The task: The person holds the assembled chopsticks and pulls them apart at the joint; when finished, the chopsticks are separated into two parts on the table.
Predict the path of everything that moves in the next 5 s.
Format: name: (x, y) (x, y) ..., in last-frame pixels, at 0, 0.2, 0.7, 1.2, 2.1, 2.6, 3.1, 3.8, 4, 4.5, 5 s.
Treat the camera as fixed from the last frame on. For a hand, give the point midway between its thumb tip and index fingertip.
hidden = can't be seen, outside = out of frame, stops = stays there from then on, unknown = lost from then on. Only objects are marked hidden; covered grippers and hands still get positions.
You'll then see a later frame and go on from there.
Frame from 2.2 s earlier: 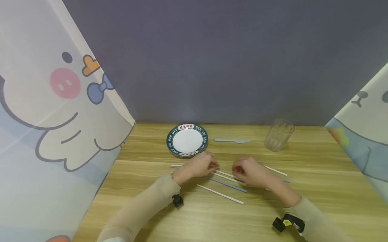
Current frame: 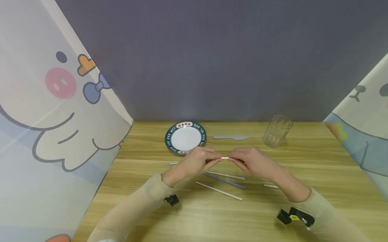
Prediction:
white chopstick thin half: (216, 159) (216, 159) (216, 160) (216, 161) (216, 162) (216, 163) (201, 165) (183, 167) (179, 173) (179, 179) (178, 177)
white chopstick thick half: (235, 159) (235, 159) (234, 159) (235, 160) (234, 161) (234, 161) (251, 160) (272, 159) (273, 168) (272, 186) (272, 185)

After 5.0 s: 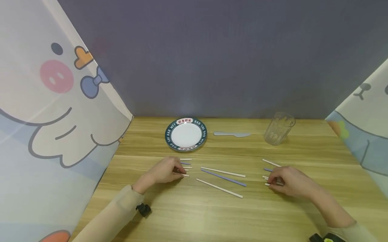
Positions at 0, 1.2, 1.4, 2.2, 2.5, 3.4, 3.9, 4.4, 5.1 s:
white chopstick thin half: (212, 170) (213, 170) (213, 169) (216, 154) (218, 155) stops
white chopstick thick half: (235, 174) (232, 174) (233, 172) (234, 156) stops
left hand: (183, 178) (217, 175) (217, 173) (224, 160) (226, 160) (226, 159) (227, 161) (226, 159) (222, 163)
right hand: (272, 190) (230, 179) (232, 176) (227, 162) (229, 161) (229, 160) (230, 161) (230, 159) (233, 164)

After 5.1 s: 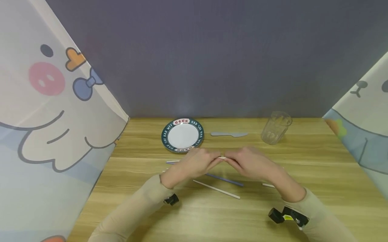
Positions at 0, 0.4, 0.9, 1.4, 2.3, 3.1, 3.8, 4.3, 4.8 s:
white chopstick thin half: (214, 158) (216, 161) (215, 161) (214, 156) (215, 158) (214, 160) (214, 159) (214, 160) (195, 150)
white chopstick thick half: (232, 159) (234, 161) (234, 161) (233, 157) (234, 159) (234, 161) (233, 160) (233, 161) (263, 145)
left hand: (218, 164) (220, 167) (218, 166) (218, 162) (218, 165) (216, 166) (216, 165) (215, 166) (196, 157)
right hand: (230, 166) (233, 168) (232, 168) (230, 165) (233, 166) (234, 168) (232, 167) (232, 168) (258, 152)

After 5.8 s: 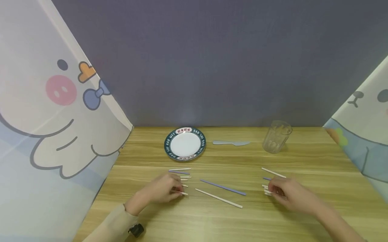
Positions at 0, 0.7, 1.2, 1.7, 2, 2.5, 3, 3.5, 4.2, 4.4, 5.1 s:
white chopstick thick half: (276, 195) (277, 204) stops
blue chopstick thin half: (212, 184) (212, 184) (212, 184) (213, 185) (212, 184) (212, 165) (213, 156) (206, 162) (180, 192) stops
blue chopstick thick half: (235, 192) (235, 192) (235, 192) (231, 191) (231, 190) (232, 165) (234, 155) (252, 159) (275, 199) (275, 205) (274, 204)
left hand: (181, 198) (180, 195) (199, 181) (213, 185) (211, 188) (212, 168) (214, 159) (204, 164) (176, 196) (175, 201) (175, 197)
right hand: (273, 199) (272, 208) (254, 189) (231, 192) (229, 195) (230, 169) (234, 158) (248, 162) (272, 204) (273, 211) (269, 210)

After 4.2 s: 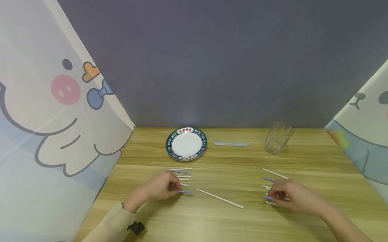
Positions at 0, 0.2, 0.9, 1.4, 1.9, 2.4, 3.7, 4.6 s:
white chopstick thin half: (208, 194) (208, 194) (208, 194) (208, 194) (208, 194) (212, 177) (216, 147) (215, 150)
white chopstick thick half: (232, 203) (232, 203) (232, 203) (232, 203) (232, 203) (233, 182) (234, 148) (234, 151)
left hand: (177, 196) (176, 200) (176, 197) (202, 192) (209, 198) (212, 181) (219, 151) (217, 153)
right hand: (273, 205) (274, 212) (270, 211) (245, 201) (230, 209) (233, 187) (230, 154) (230, 156)

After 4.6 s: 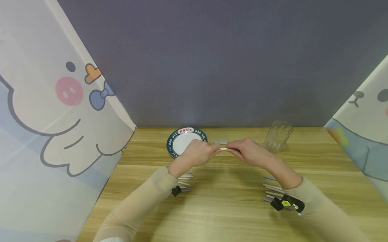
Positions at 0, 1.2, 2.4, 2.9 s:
white chopstick thin half: (215, 149) (216, 150) (190, 143) hidden
white chopstick thick half: (233, 150) (234, 151) (266, 135) hidden
left hand: (217, 152) (225, 152) (202, 142) unknown
right hand: (230, 155) (229, 155) (260, 136) unknown

